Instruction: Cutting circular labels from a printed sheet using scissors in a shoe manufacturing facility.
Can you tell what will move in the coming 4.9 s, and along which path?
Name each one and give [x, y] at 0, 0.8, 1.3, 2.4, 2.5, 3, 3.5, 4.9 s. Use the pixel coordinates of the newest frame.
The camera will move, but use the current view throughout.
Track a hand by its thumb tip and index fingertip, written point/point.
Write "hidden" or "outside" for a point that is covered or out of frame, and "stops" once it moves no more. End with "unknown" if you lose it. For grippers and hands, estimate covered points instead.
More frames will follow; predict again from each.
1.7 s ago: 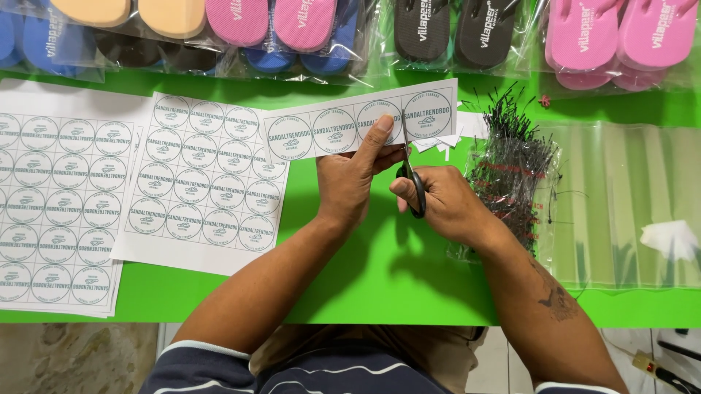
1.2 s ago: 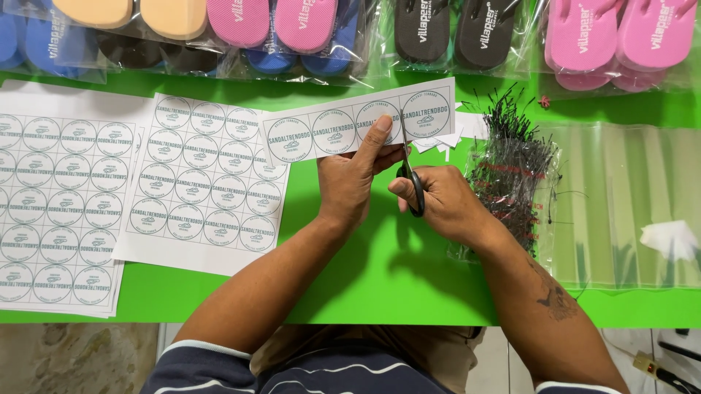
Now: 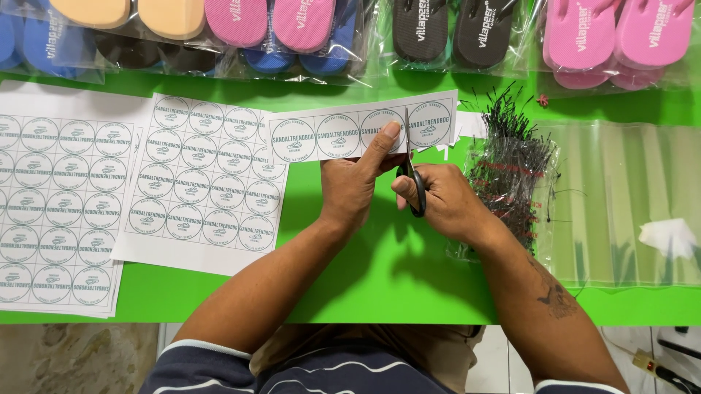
black-handled scissors: [410, 163] [409, 163] [408, 162] [412, 162] [412, 162] [411, 162] [409, 163] [496, 132]
paper strip of round labels: [361, 128] [362, 128] [361, 127] [365, 136] [366, 136] [365, 138] [363, 138] [281, 136]
left hand: [396, 142]/[385, 134] [396, 138]/[387, 131] [396, 139]/[386, 131] [398, 141]/[385, 128] [398, 139]/[386, 128] [403, 134]/[390, 125] [403, 137]/[389, 130] [285, 127]/[328, 122]
right hand: [393, 175]/[399, 208] [391, 175]/[401, 209] [389, 173]/[401, 206] [392, 173]/[399, 206] [393, 173]/[400, 207] [389, 172]/[400, 207] [389, 173]/[399, 209] [441, 126]/[474, 116]

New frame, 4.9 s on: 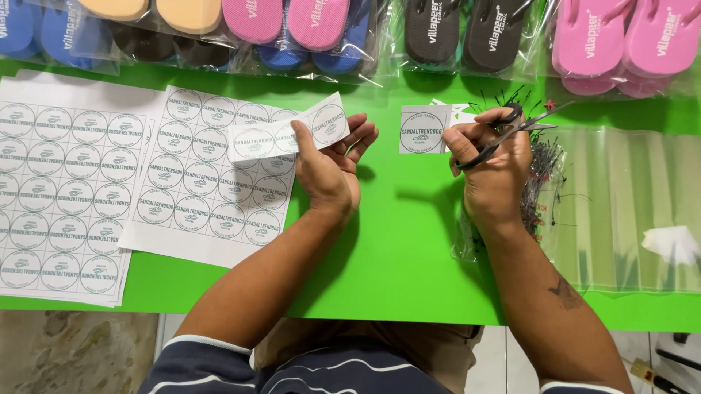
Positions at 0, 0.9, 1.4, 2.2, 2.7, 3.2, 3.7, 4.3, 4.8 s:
black-handled scissors: [504, 134] [499, 139] [442, 146] [420, 170] stops
paper strip of round labels: [290, 132] [301, 145] stops
square single-label paper piece: [424, 129] [415, 127] [387, 103] [396, 107] stops
left hand: [295, 123]/[338, 119] [416, 142]/[412, 150] [394, 117]/[393, 125] [402, 122]/[399, 133] stops
right hand: [450, 126]/[483, 117] [439, 138]/[470, 121] [419, 156]/[413, 176] [404, 177]/[405, 203] [404, 176]/[409, 207] [404, 174]/[407, 206] [403, 174]/[409, 206] stops

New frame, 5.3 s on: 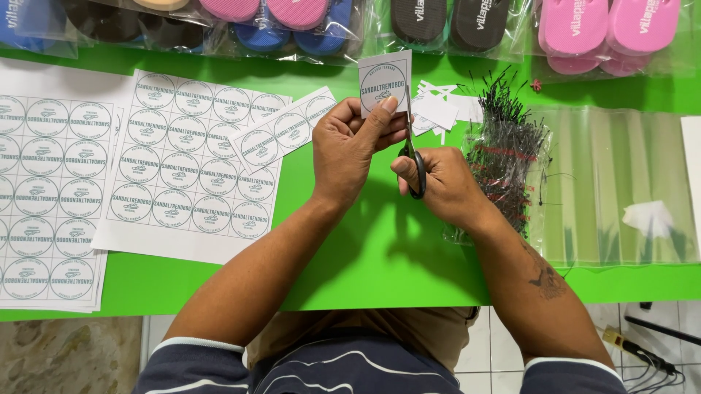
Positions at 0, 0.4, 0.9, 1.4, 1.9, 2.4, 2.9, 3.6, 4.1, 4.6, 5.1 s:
square single-label paper piece: [384, 83] [379, 85] [378, 92] [382, 95] [380, 95] [377, 95] [386, 106] [384, 105] [383, 105] [380, 108] [387, 116]
left hand: [393, 98]/[389, 112] [389, 90]/[385, 97] [389, 90]/[384, 100] [391, 94]/[386, 103] [390, 93]/[385, 104] [389, 89]/[384, 97] [394, 101]/[392, 108] [394, 99]/[391, 107] [395, 98]/[390, 105] [395, 92]/[390, 99] [399, 104]/[396, 107]

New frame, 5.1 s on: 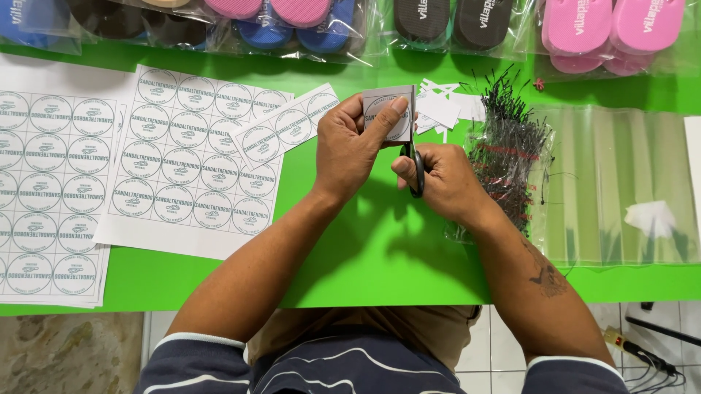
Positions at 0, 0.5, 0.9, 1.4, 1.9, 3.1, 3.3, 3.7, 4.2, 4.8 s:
black-handled scissors: [413, 144] [413, 144] [412, 144] [412, 144] [411, 143] [472, 107] [501, 111] [481, 116] [481, 120] [408, 156]
square single-label paper piece: [389, 113] [387, 113] [387, 113] [386, 112] [386, 112] [379, 113] [396, 124] [403, 113] [402, 111] [380, 90]
left hand: [402, 100]/[398, 104] [399, 103]/[396, 106] [400, 103]/[397, 106] [400, 101]/[396, 104] [404, 97]/[399, 104] [395, 102]/[392, 104] [413, 130]/[403, 115] [407, 122]/[389, 88] [412, 116]/[402, 121] [391, 92]/[384, 101]
right hand: [392, 157]/[400, 188] [393, 155]/[402, 188] [391, 156]/[401, 189] [391, 154]/[402, 189] [391, 156]/[402, 189] [503, 91]/[431, 138] [445, 105]/[460, 97] [422, 129]/[447, 109] [421, 128]/[448, 110] [395, 160]/[397, 193]

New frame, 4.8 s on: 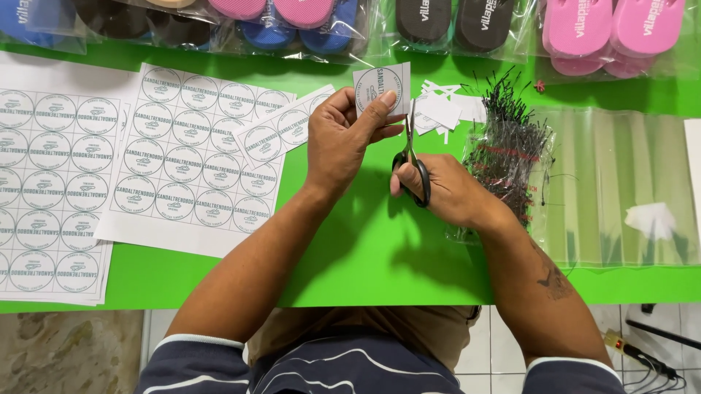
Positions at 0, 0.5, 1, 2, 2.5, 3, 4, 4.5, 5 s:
square single-label paper piece: [382, 91] [386, 96] [387, 97] [386, 96] [385, 96] [384, 95] [383, 93] [377, 97] [383, 106]
right hand: [397, 160]/[398, 193] [395, 161]/[398, 195] [395, 161]/[398, 194] [394, 155]/[399, 194] [392, 156]/[397, 194] [392, 157]/[398, 193] [388, 155]/[398, 194] [383, 159]/[395, 195] [388, 161]/[396, 193]

